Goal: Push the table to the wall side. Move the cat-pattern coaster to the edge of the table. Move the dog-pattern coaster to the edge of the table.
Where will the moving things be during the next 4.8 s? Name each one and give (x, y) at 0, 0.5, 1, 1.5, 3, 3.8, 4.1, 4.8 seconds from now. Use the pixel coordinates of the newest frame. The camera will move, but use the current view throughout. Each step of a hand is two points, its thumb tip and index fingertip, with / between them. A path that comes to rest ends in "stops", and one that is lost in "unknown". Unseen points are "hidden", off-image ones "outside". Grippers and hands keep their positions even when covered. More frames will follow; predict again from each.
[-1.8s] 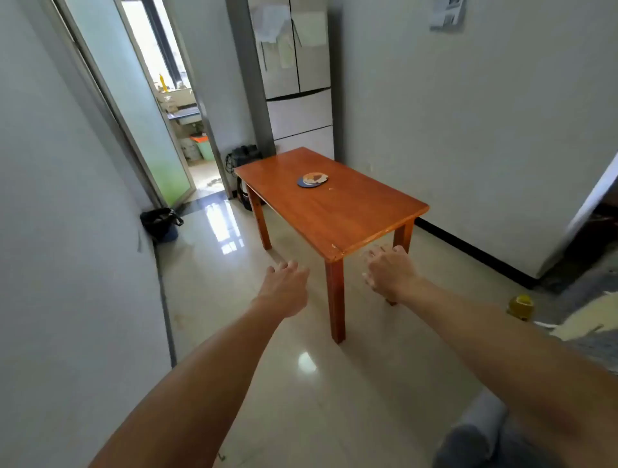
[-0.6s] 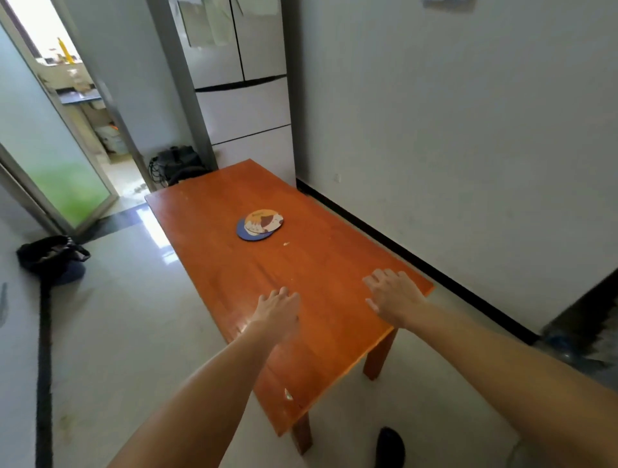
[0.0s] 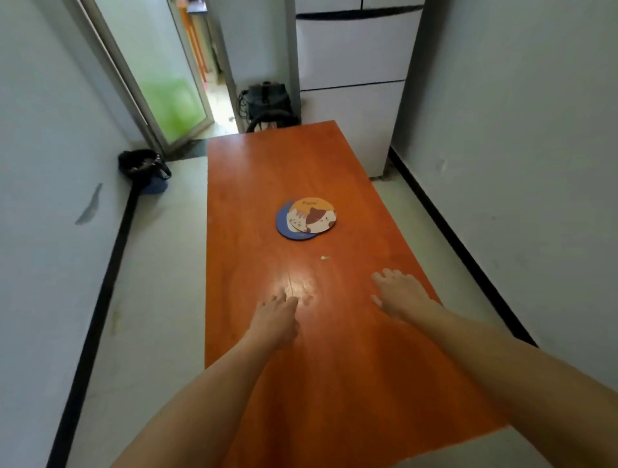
orange cat-pattern coaster: (312, 215) (312, 215) (314, 215) (333, 240) (355, 410) hidden hidden hidden
left hand: (293, 320)/(294, 303) (298, 284)/(292, 271) (300, 291)/(290, 273) (299, 289)/(289, 274) (314, 423)/(297, 394) outside outside (30, 243)/(34, 242)
right hand: (371, 294)/(374, 278) (330, 240)/(334, 231) (319, 216)/(335, 212) (350, 245)/(348, 243) (368, 395)/(371, 374) (81, 437)/(86, 418) (37, 394)/(43, 378) (129, 232)/(133, 228)

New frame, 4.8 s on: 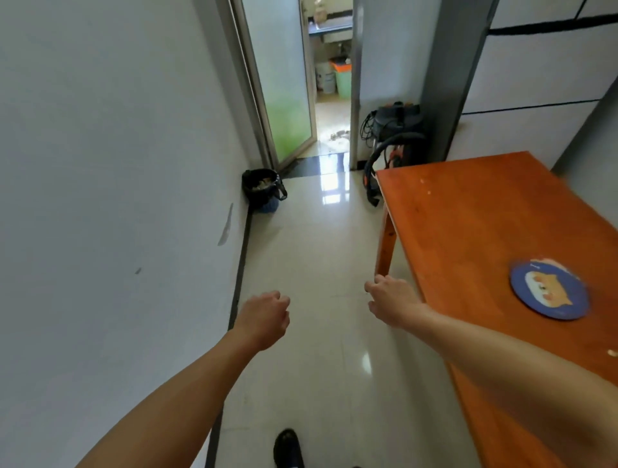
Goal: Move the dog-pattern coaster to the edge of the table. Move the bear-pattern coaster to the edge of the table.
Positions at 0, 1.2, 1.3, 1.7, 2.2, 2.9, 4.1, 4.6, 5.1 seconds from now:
blue dog-pattern coaster: (548, 290) (548, 290) (546, 290) (547, 294) (479, 294) (458, 299) hidden hidden hidden
left hand: (288, 309)/(284, 305) (459, 240)/(462, 240) (464, 246)/(468, 244) (450, 262)/(462, 252) (451, 259)/(461, 251) (449, 261)/(462, 250) (330, 116)/(331, 118) (368, 97)/(367, 100) (429, 92)/(430, 94)
right hand: (373, 298)/(371, 292) (548, 288)/(579, 302) (543, 289)/(585, 314) (549, 297)/(563, 321) (492, 304)/(494, 308) (469, 309)/(495, 323) (367, 128)/(373, 127) (401, 123)/(405, 122) (452, 118)/(460, 120)

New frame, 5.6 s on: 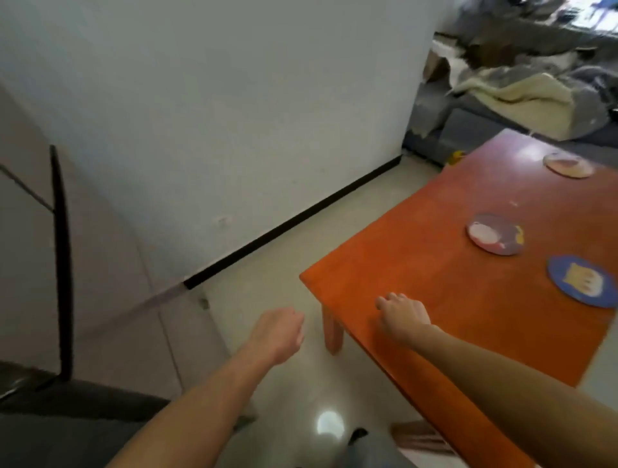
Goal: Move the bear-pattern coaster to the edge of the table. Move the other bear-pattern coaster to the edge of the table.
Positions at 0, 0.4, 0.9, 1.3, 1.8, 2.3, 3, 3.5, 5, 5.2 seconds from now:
purple coaster with pink bear and balloon: (495, 234) (495, 234) (495, 234) (492, 232) (495, 230) (463, 276) (412, 337) (410, 346) hidden hidden
left hand: (302, 326)/(294, 327) (371, 274)/(365, 273) (416, 250)/(413, 248) (416, 262)/(419, 247) (414, 264)/(418, 248) (410, 266)/(414, 252) (381, 301)/(383, 286) (380, 303)/(383, 285) (325, 131)/(326, 132) (353, 121)/(355, 123)
right hand: (376, 310)/(378, 302) (439, 287)/(443, 282) (479, 276)/(487, 275) (498, 237)/(522, 245) (511, 236)/(511, 246) (483, 288)/(479, 288) (428, 354)/(428, 362) (422, 362)/(450, 358) (367, 142)/(373, 142) (392, 137)/(397, 136)

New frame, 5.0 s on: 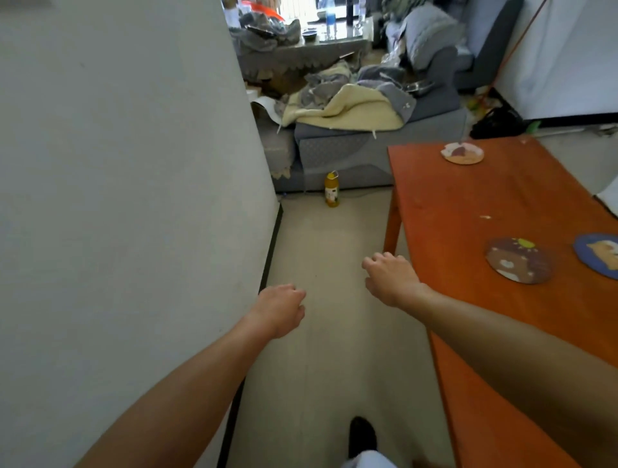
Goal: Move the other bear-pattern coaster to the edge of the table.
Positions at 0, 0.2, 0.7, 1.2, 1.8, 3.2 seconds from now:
purple coaster with brown bear and sun: (518, 261) (518, 261) (518, 261) (518, 261) (518, 263) (441, 262)
left hand: (304, 302)/(298, 298) (317, 255)/(313, 251) (382, 199)/(378, 201) (438, 196)/(437, 198) (451, 220)/(461, 220) (447, 226)/(462, 220)
right hand: (368, 274)/(367, 266) (373, 241)/(374, 234) (432, 210)/(439, 206) (485, 237)/(494, 239) (525, 262)/(555, 280) (434, 268)/(431, 273)

